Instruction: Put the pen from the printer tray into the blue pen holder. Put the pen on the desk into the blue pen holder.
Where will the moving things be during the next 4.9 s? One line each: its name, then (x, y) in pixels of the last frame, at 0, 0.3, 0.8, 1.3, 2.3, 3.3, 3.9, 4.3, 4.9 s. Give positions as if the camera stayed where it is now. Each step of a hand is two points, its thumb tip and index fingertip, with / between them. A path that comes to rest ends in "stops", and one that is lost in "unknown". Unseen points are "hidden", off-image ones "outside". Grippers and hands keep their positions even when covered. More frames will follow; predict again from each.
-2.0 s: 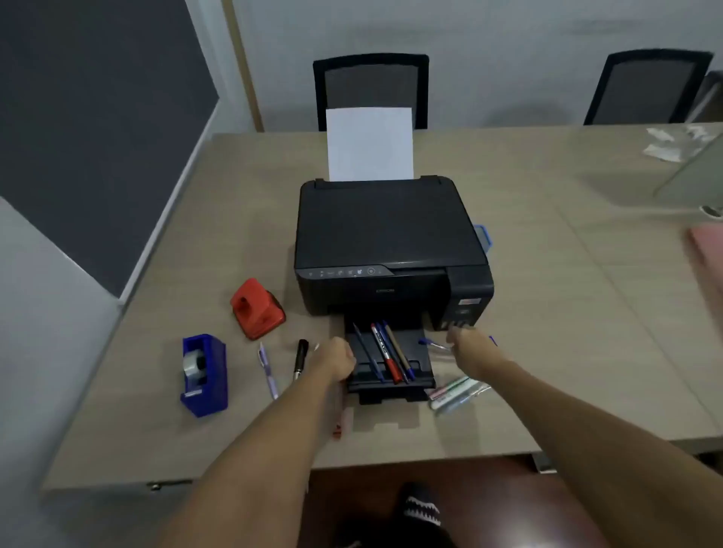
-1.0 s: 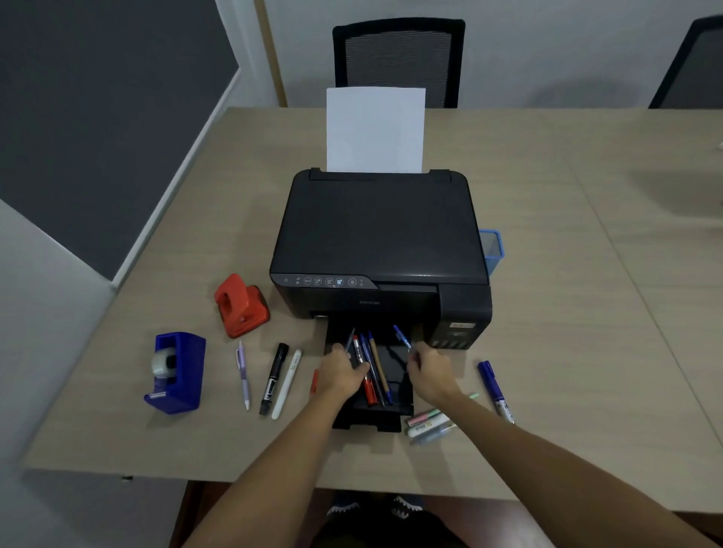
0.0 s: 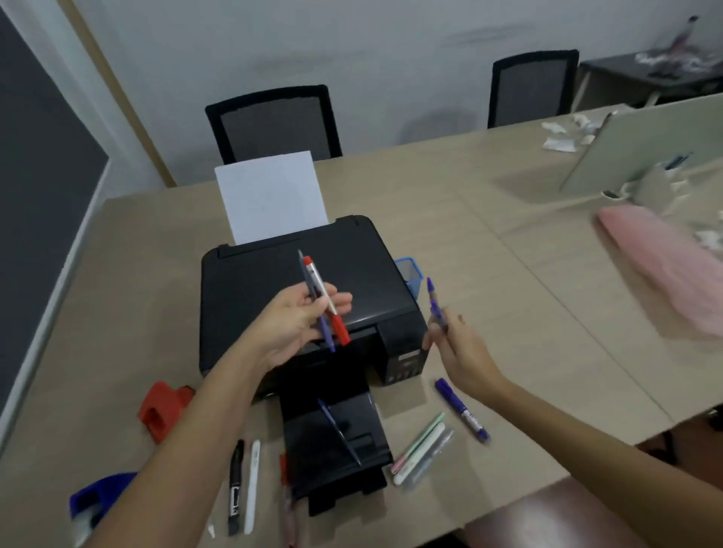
thick blue marker: (462, 410) (462, 410) (462, 410) (462, 410) (462, 410) (462, 391) (501, 369) (500, 362) (506, 307)
red and white marker: (327, 301) (407, 235) (409, 228) (421, 244) (451, 271) stops
gray-blue pen: (316, 302) (396, 219) (401, 225) (417, 247) hidden hidden hidden hidden hidden
blue-capped clear pen: (435, 304) (483, 248) (435, 235) (447, 249) (461, 264) hidden hidden hidden hidden
brown pen with blue cap: (433, 322) (473, 256) (429, 236) (439, 252) hidden hidden hidden hidden hidden
thin blue pen: (339, 432) (339, 432) (339, 432) (339, 432) (339, 432) (339, 392) (434, 410) (442, 409) (468, 338)
thin green and pink pens: (418, 442) (418, 442) (418, 442) (418, 442) (418, 442) (418, 442) (418, 442) (433, 438) (450, 346)
left hand: (326, 302)/(338, 294) (408, 234)/(409, 230) (408, 243)/(408, 240) (425, 259)/(421, 254) (393, 281)/(393, 278) (338, 414)/(330, 404) (421, 418)/(418, 418) (447, 423)/(433, 414) (457, 362)/(461, 353)
right hand: (435, 324)/(431, 338) (467, 254)/(463, 259) (421, 241)/(418, 247) (440, 255)/(439, 259) (469, 274)/(466, 255) (483, 419)/(478, 401) (489, 372)/(499, 373) (490, 364)/(499, 365) (498, 309)/(507, 302)

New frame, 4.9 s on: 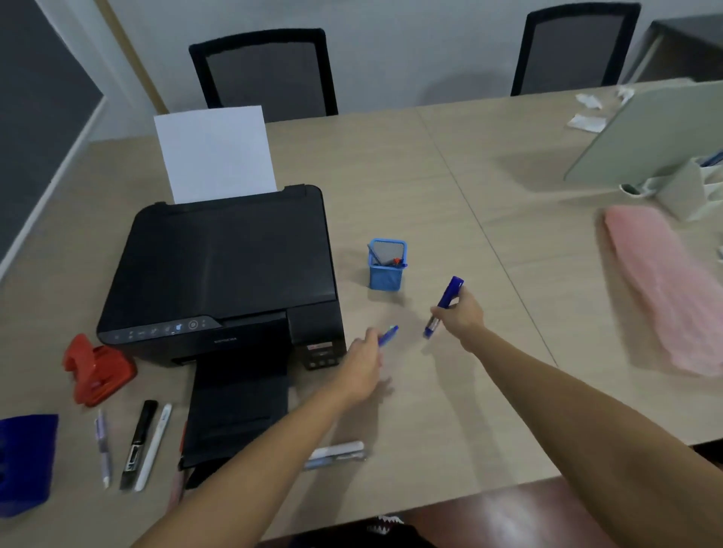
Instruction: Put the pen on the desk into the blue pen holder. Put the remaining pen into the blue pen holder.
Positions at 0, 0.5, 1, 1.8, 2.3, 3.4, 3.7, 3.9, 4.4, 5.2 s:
thick blue marker: (443, 306) (420, 225) (398, 247) stops
thin blue pen: (386, 336) (354, 212) (382, 241) hidden hidden hidden hidden hidden hidden hidden
thin green and pink pens: (384, 338) (356, 222) (384, 251) hidden hidden hidden hidden hidden hidden hidden
white marker pen: (337, 450) (337, 450) (337, 450) (337, 450) (337, 450) (424, 252) (400, 247) (395, 249) hidden hidden
clear gray pen: (336, 460) (336, 460) (336, 460) (336, 460) (336, 478) (369, 249) hidden hidden hidden hidden
left hand: (369, 359)/(378, 350) (363, 220)/(368, 213) (378, 252)/(383, 237) (324, 441)/(335, 436) (297, 482)/(307, 460) (340, 246)/(355, 246) (365, 248)/(365, 243) (370, 252)/(371, 249) (335, 222)/(335, 210) (94, 461)/(114, 435)
right hand: (432, 307)/(446, 300) (428, 220)/(434, 214) (410, 240)/(397, 233) (419, 341)/(415, 334) (368, 432)/(362, 424) (447, 248)/(442, 251) (423, 244)/(415, 239) (415, 250)/(405, 243) (395, 197)/(395, 195) (146, 466)/(135, 447)

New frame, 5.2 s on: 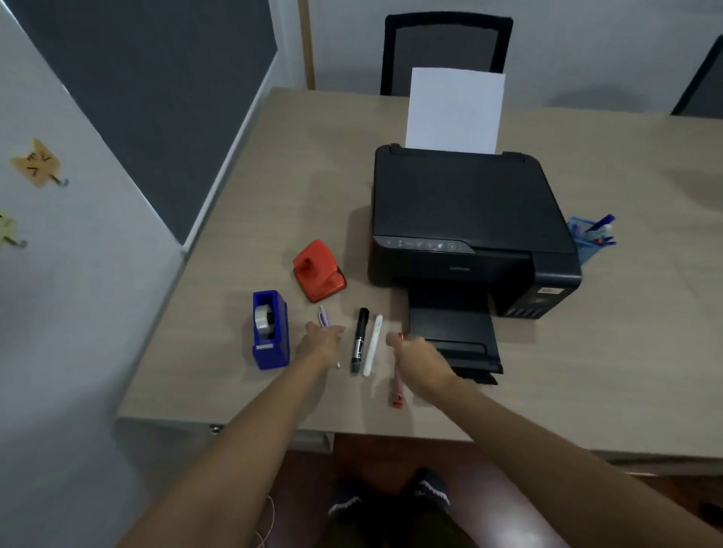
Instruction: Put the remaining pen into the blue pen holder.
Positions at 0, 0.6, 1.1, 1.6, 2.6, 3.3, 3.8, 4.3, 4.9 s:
blue mesh pen holder: (585, 241) (585, 241) (585, 241) (585, 241) (585, 241) (585, 241) (585, 241) (585, 241) (603, 241)
lilac pen: (325, 325) (325, 317) (345, 314) (424, 276) (703, 142) (671, 161) (697, 148) (715, 159) outside
black marker: (359, 340) (359, 340) (352, 321) (316, 332) (652, 166) (626, 181) (642, 175) (653, 188) (675, 149)
slim white marker: (373, 345) (373, 345) (373, 345) (368, 328) (657, 242) (613, 230) hidden hidden hidden
red-capped pen: (398, 379) (403, 351) (394, 349) (370, 316) outside (689, 190) (700, 188) (716, 184) outside
left hand: (335, 348)/(341, 333) (321, 339)/(321, 321) (349, 339)/(336, 326) (325, 334)/(327, 337) (620, 180)/(629, 173) (599, 202)/(589, 204) (602, 203)/(592, 200) (598, 218)/(589, 220) (593, 202)/(616, 215)
right hand: (406, 357)/(390, 340) (392, 381)/(391, 367) (389, 364)/(403, 346) (376, 339)/(389, 338) (668, 243)/(671, 258) (614, 229)/(636, 226) (605, 238)/(632, 217) (628, 216)/(619, 230) (643, 198)/(628, 198)

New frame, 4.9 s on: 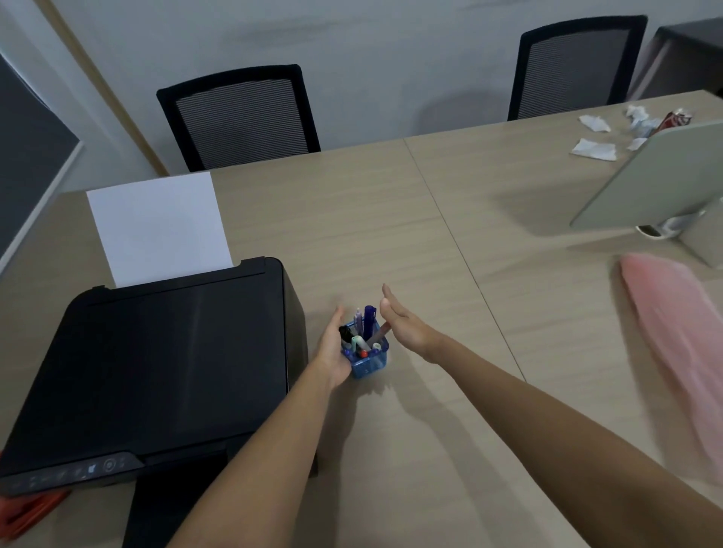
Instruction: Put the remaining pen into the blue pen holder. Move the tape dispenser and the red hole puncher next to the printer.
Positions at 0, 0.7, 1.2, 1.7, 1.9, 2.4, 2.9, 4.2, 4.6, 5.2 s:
blue tape dispenser: outside outside outside outside outside outside outside outside (205, 341) (356, 382)
red hole puncher: (25, 512) (25, 512) (25, 512) (25, 512) (25, 512) (25, 512) (25, 512) outside (291, 262) (413, 324)
blue mesh pen holder: (366, 350) (368, 345) (347, 332) (320, 324) (321, 318) (317, 322) stops
left hand: (343, 304)/(373, 314) (318, 309)/(354, 324) (329, 354)/(337, 341) (318, 340)/(324, 331) (333, 330)/(339, 322) (92, 314)/(131, 308) outside outside (169, 406)/(154, 390) (372, 404)/(349, 401)
right hand: (385, 296)/(390, 285) (403, 313)/(394, 319) (369, 321)/(367, 336) (342, 311)/(338, 325) (363, 294)/(363, 310) (237, 268)/(232, 282) outside outside (293, 264)/(315, 240) (416, 326)/(424, 325)

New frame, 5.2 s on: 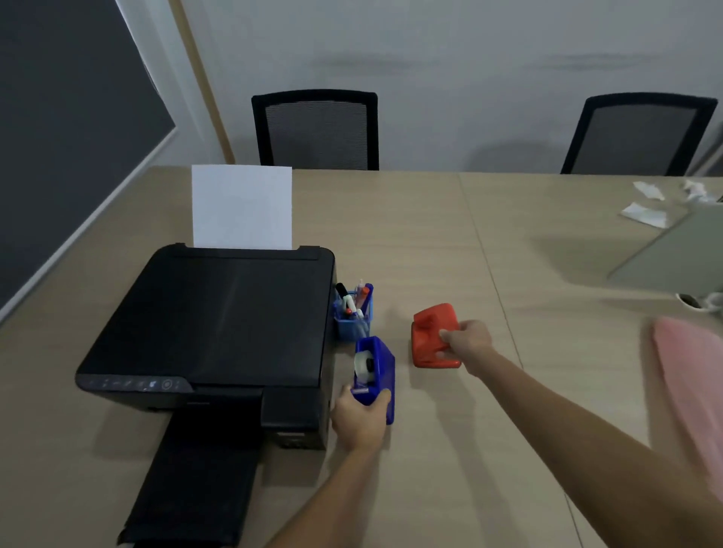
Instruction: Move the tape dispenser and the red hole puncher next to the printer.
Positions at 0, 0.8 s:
red hole puncher: (436, 336) (409, 339)
right hand: (439, 335)/(446, 337) (414, 335)/(417, 344)

